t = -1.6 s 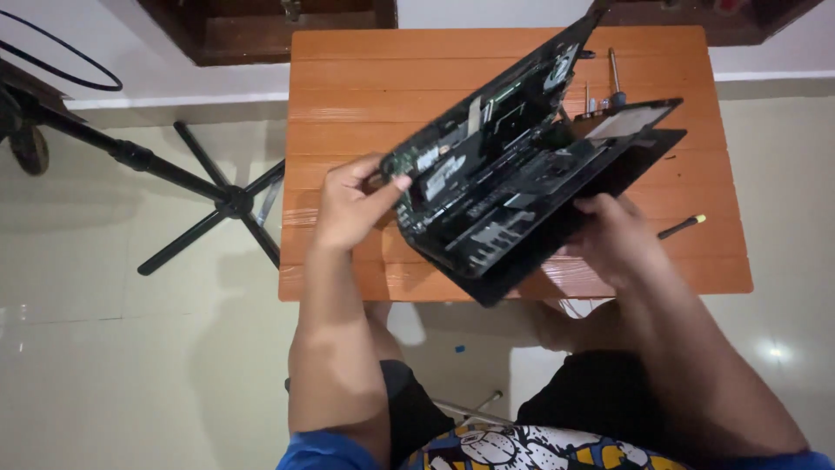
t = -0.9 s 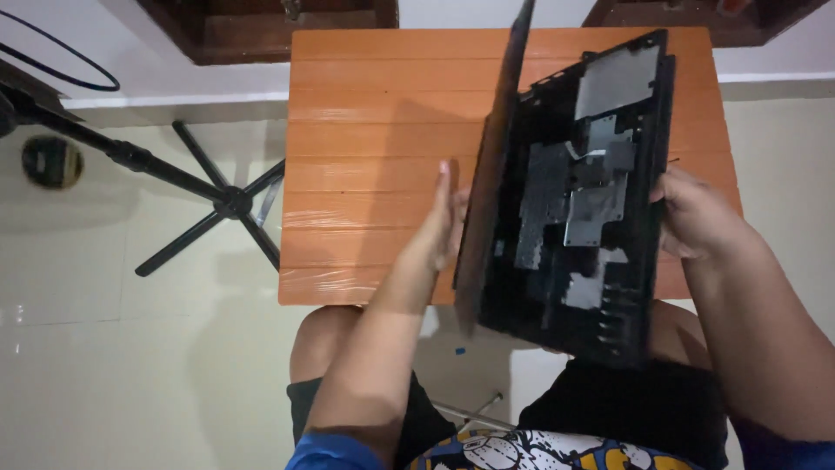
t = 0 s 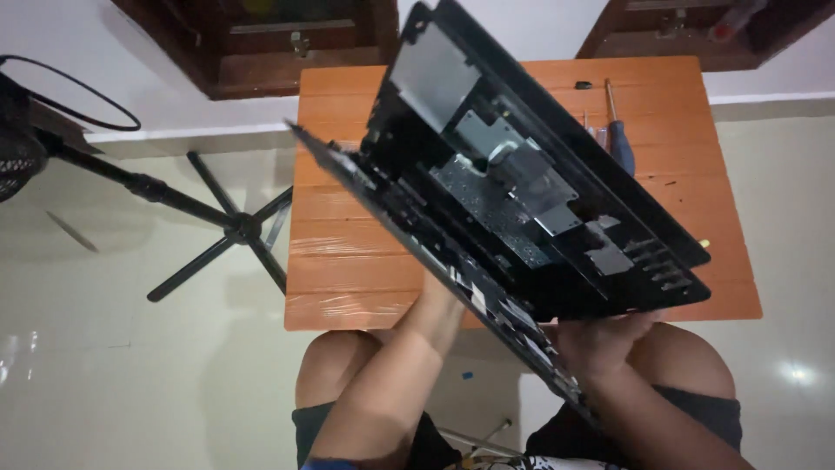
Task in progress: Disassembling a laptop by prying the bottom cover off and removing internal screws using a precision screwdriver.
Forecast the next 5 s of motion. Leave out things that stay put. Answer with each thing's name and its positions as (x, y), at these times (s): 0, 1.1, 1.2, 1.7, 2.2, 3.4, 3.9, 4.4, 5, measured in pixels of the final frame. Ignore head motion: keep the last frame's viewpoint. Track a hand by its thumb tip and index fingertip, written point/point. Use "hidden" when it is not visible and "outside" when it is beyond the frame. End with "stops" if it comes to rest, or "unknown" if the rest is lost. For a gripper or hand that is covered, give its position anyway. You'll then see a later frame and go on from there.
black laptop: (496, 222) (531, 247) (527, 250) (516, 260) (517, 252) (501, 252) (489, 236) (489, 236) (477, 238)
left hand: (420, 192)/(474, 180) (391, 220)/(392, 222) (388, 220)/(391, 224) (394, 222)/(403, 203) (393, 219)/(410, 171) (415, 236)/(403, 189) (419, 218)/(408, 188) (402, 211)/(392, 204) (402, 210)/(391, 206)
right hand: (664, 257)/(606, 239) (683, 196)/(676, 200) (682, 212)/(688, 186) (680, 203)/(680, 199) (677, 195)/(669, 174) (617, 192)/(617, 193) (594, 189)/(591, 188) (592, 190)/(591, 185) (537, 215)/(559, 192)

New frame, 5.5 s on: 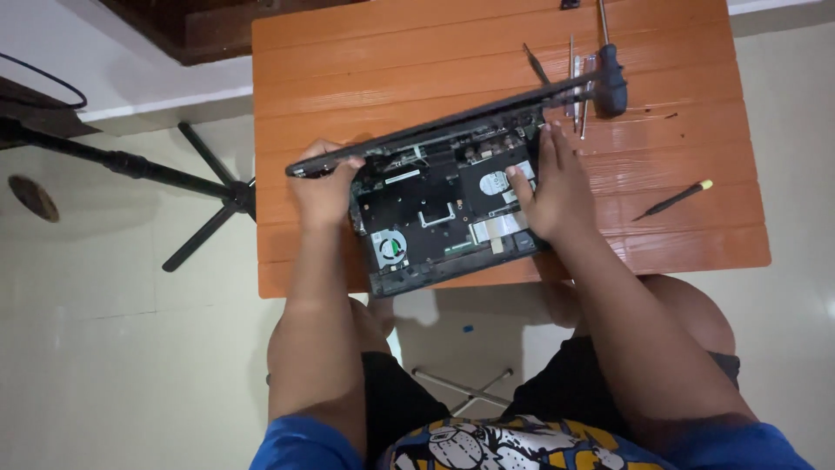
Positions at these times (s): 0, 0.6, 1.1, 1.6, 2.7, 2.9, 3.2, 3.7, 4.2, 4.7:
black laptop: (446, 189) (440, 155) (439, 149) (439, 145) (440, 144) (439, 142) (439, 141) (442, 155) (439, 160) (441, 163)
left hand: (364, 155)/(350, 154) (342, 92)/(308, 113) (335, 68)/(329, 122) (337, 65)/(334, 125) (346, 153)/(324, 131) (352, 150)/(323, 123) (345, 154)/(320, 127) (332, 135)/(337, 131) (305, 131)/(317, 139) (306, 148)/(322, 142)

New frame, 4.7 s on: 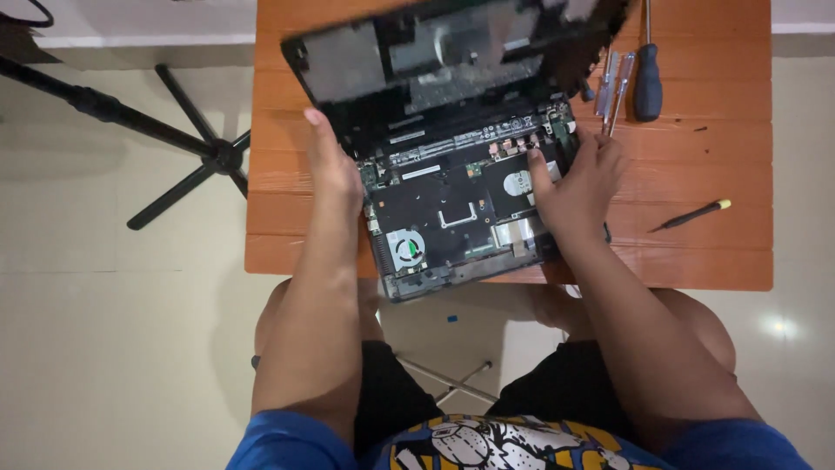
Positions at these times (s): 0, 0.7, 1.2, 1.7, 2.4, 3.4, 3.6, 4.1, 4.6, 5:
black laptop: (459, 146) (469, 140) (461, 145) (461, 142) (465, 138) (469, 132) (468, 134) (466, 134) (461, 134) (458, 136)
black precision screwdriver with yellow cap: (691, 215) (691, 215) (708, 209) (697, 190) (682, 110) hidden hidden (640, 155) stops
left hand: (310, 117)/(324, 108) (319, 85)/(331, 98) (300, 104)/(314, 96) (306, 98)/(327, 98) (310, 97)/(344, 109) (312, 70)/(328, 85) (310, 89)/(324, 97) (303, 97)/(338, 103) (302, 98)/(331, 101) (307, 97)/(317, 99)
right hand: (532, 156)/(578, 130) (562, 171)/(587, 156) (740, 169)/(763, 187) (721, 199)/(710, 183) (694, 133)/(701, 129) (608, 139)/(616, 133) (608, 136)/(618, 127) (620, 137)/(626, 138) (632, 141)/(633, 140) (636, 139)/(639, 136)

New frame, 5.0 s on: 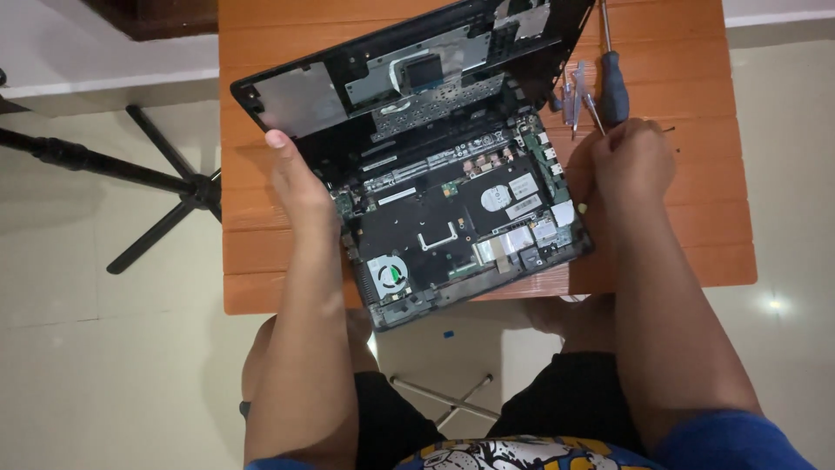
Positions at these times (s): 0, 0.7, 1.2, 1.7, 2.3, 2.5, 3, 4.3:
black laptop: (431, 162) (444, 160) (444, 160) (444, 160) (450, 156) (447, 154) (455, 149) (455, 136)
clear-handled screwdriver: (588, 101) (507, 173) (518, 187) (569, 125) (540, 114) (506, 129) (517, 130) (554, 80)
left hand: (273, 138)/(287, 134) (479, 232)/(443, 164) (501, 218)/(490, 211) (476, 174)/(462, 115) (466, 177)/(447, 122) (466, 179)/(446, 124) (466, 180)/(452, 127) (465, 184)/(458, 132)
right hand: (611, 145)/(614, 142) (576, 161)/(574, 170) (509, 199)/(515, 213) (562, 165)/(563, 150) (537, 144)/(533, 106) (510, 159)/(506, 137) (543, 153)/(530, 131) (565, 130)/(568, 118)

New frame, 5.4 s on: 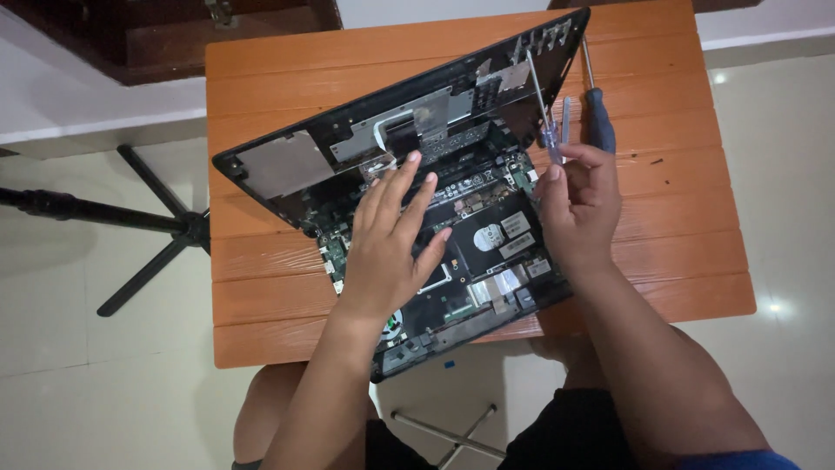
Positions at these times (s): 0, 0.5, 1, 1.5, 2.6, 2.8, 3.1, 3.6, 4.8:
clear-handled screwdriver: (545, 115) (557, 112) (558, 108) (570, 110) (648, 79) (651, 77) (615, 92) (626, 90) (633, 82)
left hand: (449, 230)/(438, 179) (449, 231)/(438, 181) (448, 231)/(437, 180) (448, 232)/(437, 180) (414, 222)/(426, 202) (323, 213)/(248, 194) (244, 180)/(270, 157) (244, 183)/(278, 152) (245, 189)/(273, 157)
right hand: (556, 168)/(557, 149) (567, 167)/(564, 141) (567, 164)/(563, 138) (579, 161)/(571, 134) (653, 126)/(660, 122) (662, 118)/(673, 119) (642, 126)/(658, 126) (650, 130)/(662, 127) (685, 109)/(662, 105)

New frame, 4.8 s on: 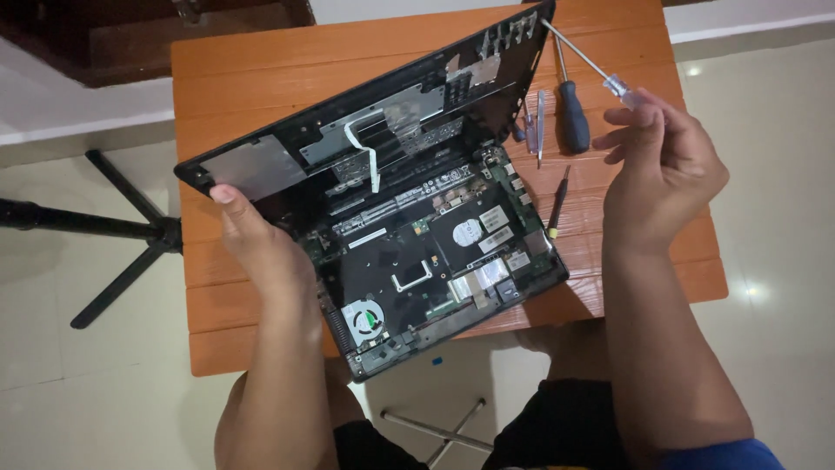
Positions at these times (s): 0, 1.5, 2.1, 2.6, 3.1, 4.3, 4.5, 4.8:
black laptop: (402, 196) (400, 198) (401, 205) (379, 217) (376, 218) (390, 211) stops
clear-handled screwdriver: (603, 76) (548, 142) (431, 258) (443, 251) (431, 255) (426, 247) (426, 247) (441, 211)
left hand: (213, 193)/(245, 159) (216, 194)/(247, 162) (226, 183)/(256, 179) (216, 186)/(199, 155) (223, 183)/(211, 158) (277, 188)/(261, 160) (263, 185)/(264, 160) (256, 186)/(260, 161)
right hand: (652, 101)/(632, 97) (610, 128)/(589, 141) (438, 221)/(439, 240) (450, 208)/(446, 233) (445, 211)/(433, 227) (442, 213)/(440, 228) (443, 213)/(438, 228) (483, 196)/(476, 195)

